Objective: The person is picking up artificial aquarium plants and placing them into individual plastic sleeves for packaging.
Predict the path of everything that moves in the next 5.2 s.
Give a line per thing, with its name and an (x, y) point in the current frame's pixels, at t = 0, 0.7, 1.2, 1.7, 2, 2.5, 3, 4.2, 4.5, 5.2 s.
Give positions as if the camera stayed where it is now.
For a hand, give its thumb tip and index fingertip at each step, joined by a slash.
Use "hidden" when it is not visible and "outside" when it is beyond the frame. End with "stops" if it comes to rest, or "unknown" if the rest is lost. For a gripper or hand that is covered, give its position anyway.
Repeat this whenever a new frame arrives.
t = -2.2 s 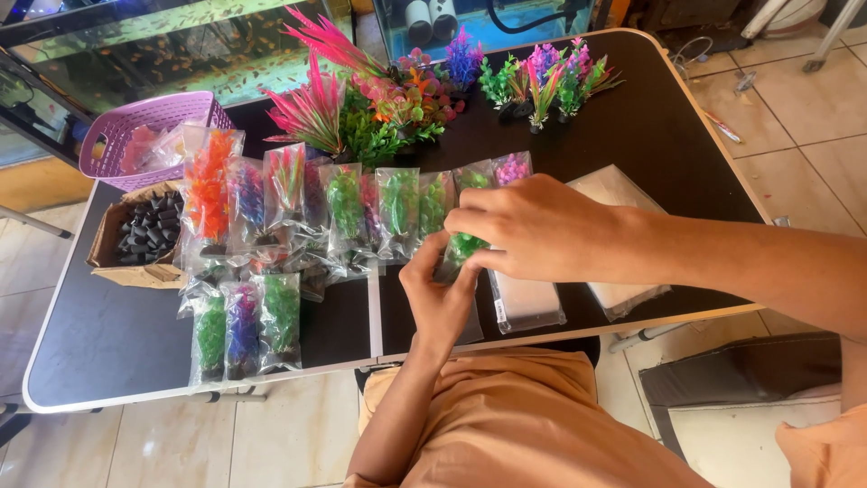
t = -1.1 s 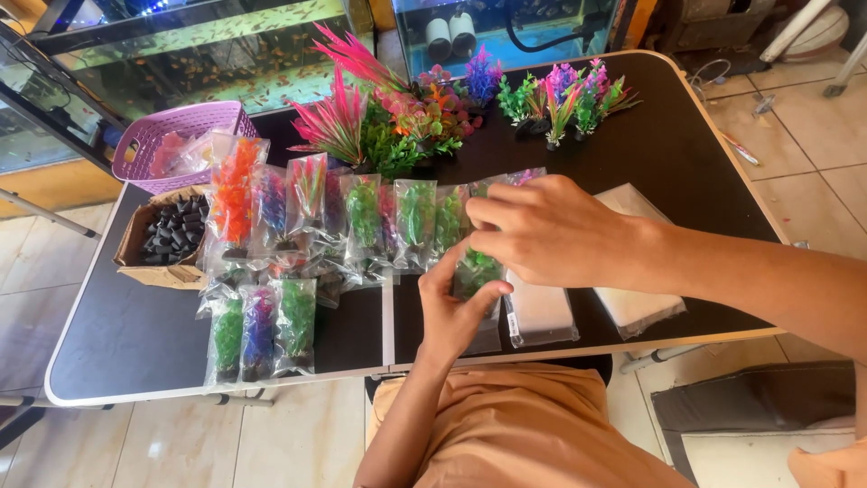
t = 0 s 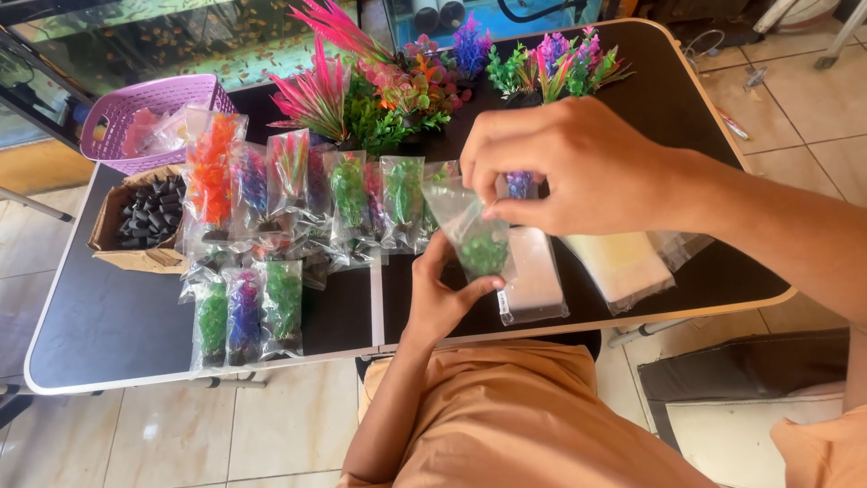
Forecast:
green artificial plant: (482, 253) (474, 255) (486, 252) (464, 262) (460, 260) (465, 268) (469, 285) (466, 271) stops
clear plastic sleeve: (471, 233) (477, 230) (476, 236) (464, 248) (460, 241) (470, 278) (473, 282) (463, 245) (463, 246) (465, 275)
left hand: (505, 279)/(473, 219) (491, 277)/(475, 247) (464, 251)/(460, 245) (450, 246)/(444, 241) (447, 251)/(439, 238) (441, 253)/(436, 235) (458, 269)/(458, 260) (444, 253)/(449, 246) (442, 247)/(446, 248) (440, 254)/(451, 252)
right hand: (488, 215)/(497, 210) (512, 223)/(491, 186) (482, 206)/(459, 167) (474, 257)/(467, 231) (480, 247)/(486, 247) (485, 248)/(482, 240) (482, 264)/(476, 249) (484, 264)/(476, 235) (495, 235)/(477, 237) (493, 265)/(468, 241)

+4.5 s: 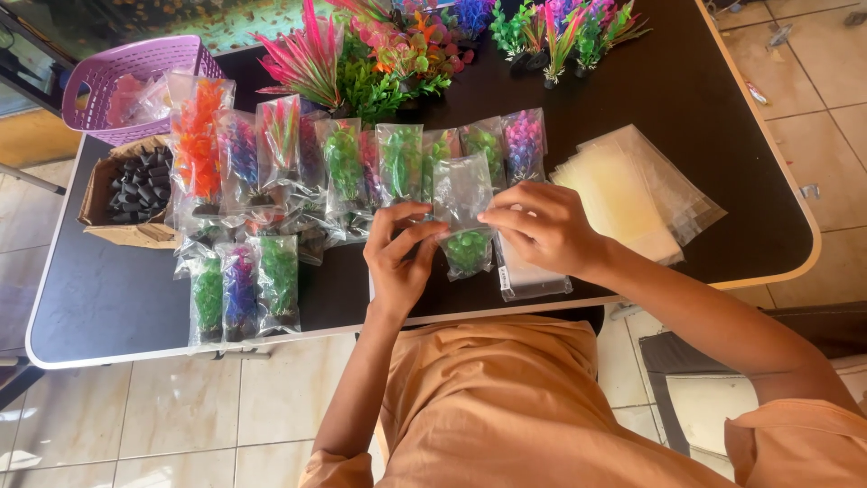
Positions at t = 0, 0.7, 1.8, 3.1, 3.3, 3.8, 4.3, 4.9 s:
green artificial plant: (466, 249) (467, 256) (472, 252) (485, 286) (485, 289) (493, 290) (493, 263) (474, 258)
clear plastic sleeve: (463, 224) (465, 254) (471, 255) (485, 289) (485, 292) (493, 291) (491, 266) (471, 254)
left hand: (441, 225)/(445, 226) (439, 232)/(451, 230) (487, 258)/(467, 238) (467, 355)/(490, 251) (471, 361)/(494, 256) (492, 359)/(506, 256) (486, 290)/(462, 231) (470, 257)/(450, 227)
right hand: (497, 212)/(478, 215) (494, 244)/(469, 219) (490, 227)/(473, 232) (506, 249)/(479, 272) (505, 254)/(483, 278) (490, 274)/(480, 271) (518, 232)/(487, 244) (498, 234)/(475, 232)

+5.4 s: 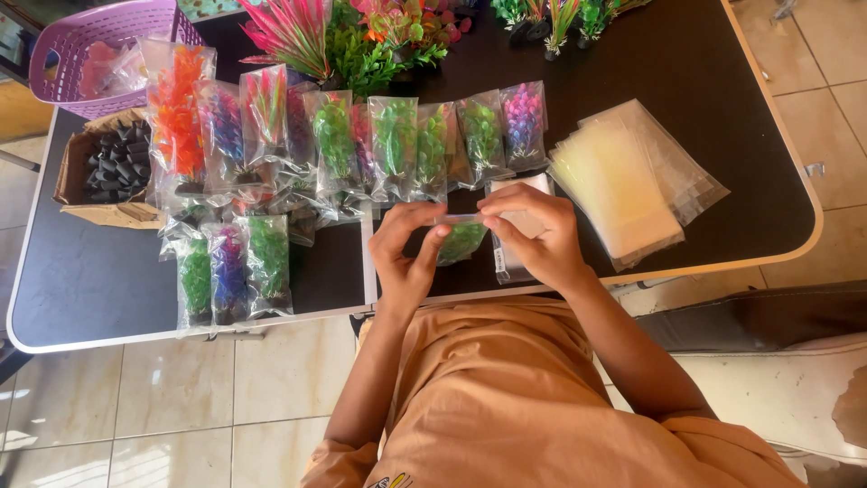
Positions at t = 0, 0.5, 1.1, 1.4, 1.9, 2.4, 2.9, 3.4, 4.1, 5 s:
green artificial plant: (462, 241) (453, 244) (457, 243) (462, 239) (424, 232) (319, 249) (307, 251) stops
clear plastic sleeve: (461, 239) (453, 243) (457, 245) (462, 243) (426, 237) (322, 255) (309, 256) stops
left hand: (447, 222)/(445, 208) (442, 218)/(439, 224) (435, 215)/(440, 218) (437, 227)/(437, 206) (423, 252)/(396, 202) (324, 256)/(297, 224) (306, 255)/(286, 228) (342, 256)/(313, 220) (408, 268)/(379, 211) (454, 271)/(446, 223)
right hand: (485, 218)/(480, 210) (474, 227)/(471, 216) (476, 214)/(477, 210) (476, 207)/(480, 199) (469, 212)/(469, 197) (462, 228)/(464, 216) (461, 229)/(462, 218) (460, 233)/(460, 222) (549, 194)/(546, 182) (639, 213)/(652, 213)

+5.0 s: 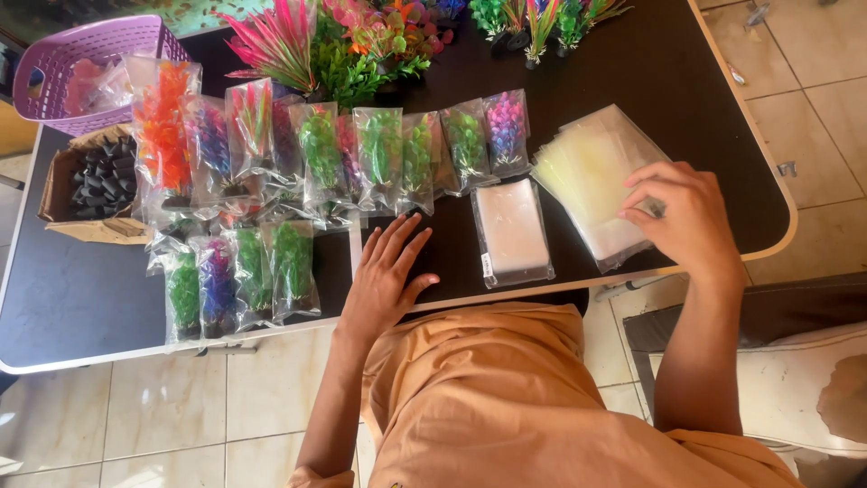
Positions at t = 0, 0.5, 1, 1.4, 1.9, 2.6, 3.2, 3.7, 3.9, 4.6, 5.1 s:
clear plastic sleeve: (631, 203) (638, 211) (452, 240) (368, 228) (415, 242) (388, 266) (385, 265) (385, 265) (384, 267) (382, 266) (378, 256)
blue and purple artificial plant: (451, 5) (451, 5) (451, 5) (451, 5) (451, 5) (451, 5) (451, 5) outside outside outside outside
left hand: (439, 277)/(429, 229) (479, 304)/(463, 236) (453, 283)/(442, 278) (370, 242)/(369, 246) (435, 248)/(419, 217) (451, 256)/(439, 257) (465, 266)/(454, 262) (465, 267)/(456, 263) (465, 268)/(456, 265) (463, 263)/(454, 263) (456, 247)/(450, 244)
right hand: (618, 214)/(630, 212) (672, 203)/(691, 208) (485, 218)/(505, 226) (446, 255)/(459, 237) (445, 252)/(454, 203) (462, 138)/(453, 117) (442, 51)/(430, 8) (458, 51)/(448, 42) (464, 37)/(451, 26) (453, 43)/(438, 17) outside

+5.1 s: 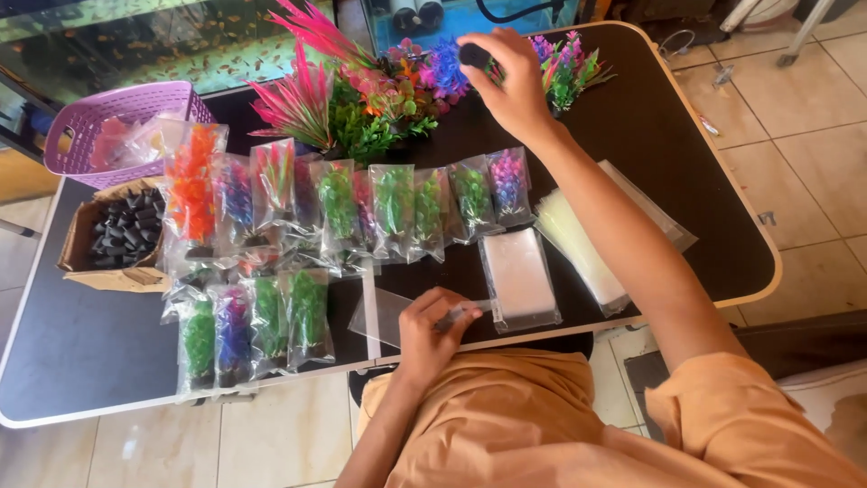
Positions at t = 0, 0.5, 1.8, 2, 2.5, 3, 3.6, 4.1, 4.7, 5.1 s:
clear plastic sleeve: (406, 319) (421, 271) (418, 274) (419, 274) (424, 273) (431, 274) (433, 341) (430, 328) stops
blue and purple artificial plant: (451, 65) (533, 228) (523, 256) (525, 259) (526, 255) (529, 257) (552, 334) (555, 342) (563, 335) (560, 336)
left hand: (480, 310)/(474, 307) (457, 248)/(453, 251) (457, 247)/(441, 236) (456, 249)/(442, 234) (468, 250)/(453, 233) (474, 255)/(463, 238) (484, 323)/(489, 307) (492, 331)/(497, 312) (494, 333)/(499, 311) (501, 342)/(502, 315)
right hand: (461, 61)/(458, 43) (507, 168)/(494, 170) (482, 237)/(477, 215) (478, 241)/(474, 220) (480, 244)/(474, 232) (490, 242)/(477, 240) (524, 329)/(511, 317) (527, 330)/(514, 328) (531, 326)/(521, 316) (524, 330)/(515, 320)

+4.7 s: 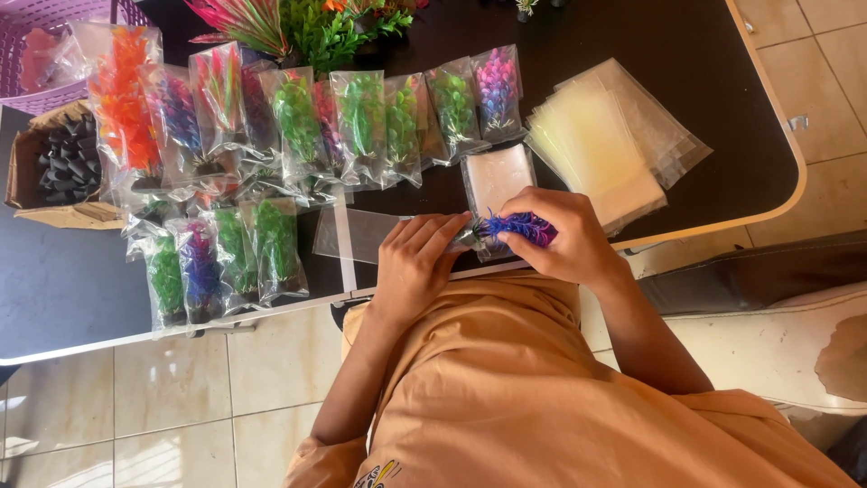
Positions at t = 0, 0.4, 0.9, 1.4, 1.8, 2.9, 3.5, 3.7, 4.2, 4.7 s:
blue and purple artificial plant: (515, 229) (511, 233) (503, 239) (505, 241) (504, 232) (492, 237) (496, 236) (493, 236) (496, 235) (473, 243)
left hand: (465, 241)/(469, 217) (473, 251)/(474, 221) (471, 251)/(470, 221) (473, 250)/(473, 225) (472, 250)/(474, 225) (470, 250)/(467, 227) (458, 252)/(467, 224) (466, 255)/(464, 217) (469, 257)/(463, 214) (469, 274)/(458, 222)
right hand: (505, 232)/(493, 221) (498, 237)/(487, 226) (498, 247)/(475, 213) (495, 246)/(485, 235) (491, 234)/(482, 227) (486, 249)/(476, 221) (489, 240)/(481, 214) (483, 241)/(477, 214) (492, 239)/(480, 226) (493, 238)/(479, 260)

